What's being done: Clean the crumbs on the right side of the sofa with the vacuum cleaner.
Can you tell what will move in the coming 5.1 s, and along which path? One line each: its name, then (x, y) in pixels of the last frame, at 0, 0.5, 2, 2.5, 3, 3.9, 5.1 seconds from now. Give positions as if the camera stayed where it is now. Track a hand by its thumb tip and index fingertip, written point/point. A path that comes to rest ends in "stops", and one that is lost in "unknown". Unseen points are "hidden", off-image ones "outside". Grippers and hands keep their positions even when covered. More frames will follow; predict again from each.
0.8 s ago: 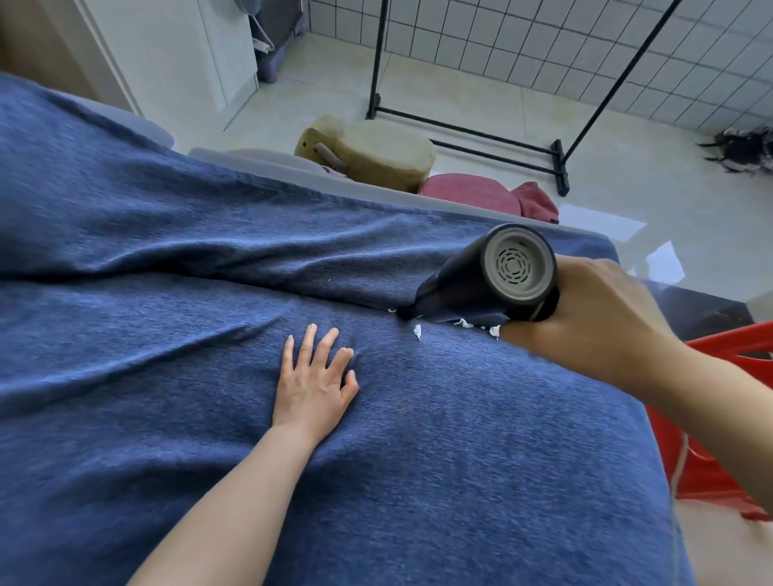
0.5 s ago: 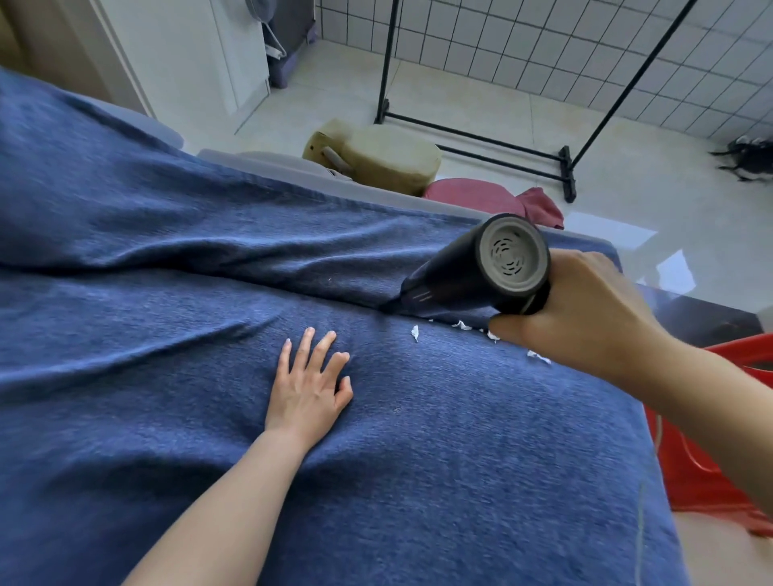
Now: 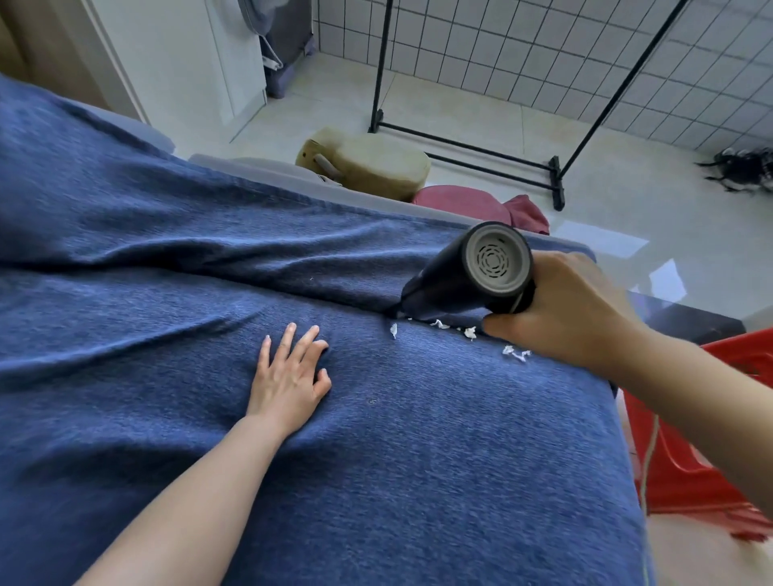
black handheld vacuum cleaner: (475, 274) (527, 300) (588, 308) (624, 319) (666, 343) (724, 352) (731, 365)
left hand: (323, 370)/(321, 352) (384, 373)/(381, 337) (433, 399)/(408, 362) (441, 404)/(429, 362) (453, 411)/(432, 367) (514, 413)/(507, 371) (517, 416)/(505, 374)
right hand: (473, 318)/(508, 306) (519, 351)/(549, 339) (583, 342)/(629, 335) (615, 352)/(660, 350) (647, 376)/(699, 380) (707, 387)/(741, 386) (718, 398)/(752, 399)

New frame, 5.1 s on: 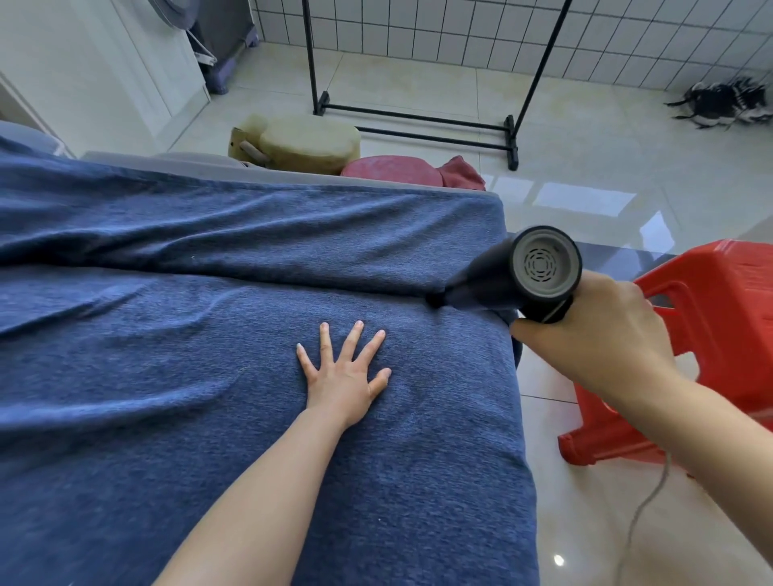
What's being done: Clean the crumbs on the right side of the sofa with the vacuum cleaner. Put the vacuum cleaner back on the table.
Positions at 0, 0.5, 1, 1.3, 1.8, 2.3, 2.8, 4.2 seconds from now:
black handheld vacuum cleaner: (519, 277) (620, 289) hidden hidden hidden hidden hidden hidden
left hand: (388, 366)/(380, 327) (320, 444)/(325, 402) unknown
right hand: (511, 312)/(539, 308) (577, 354)/(596, 365) unknown

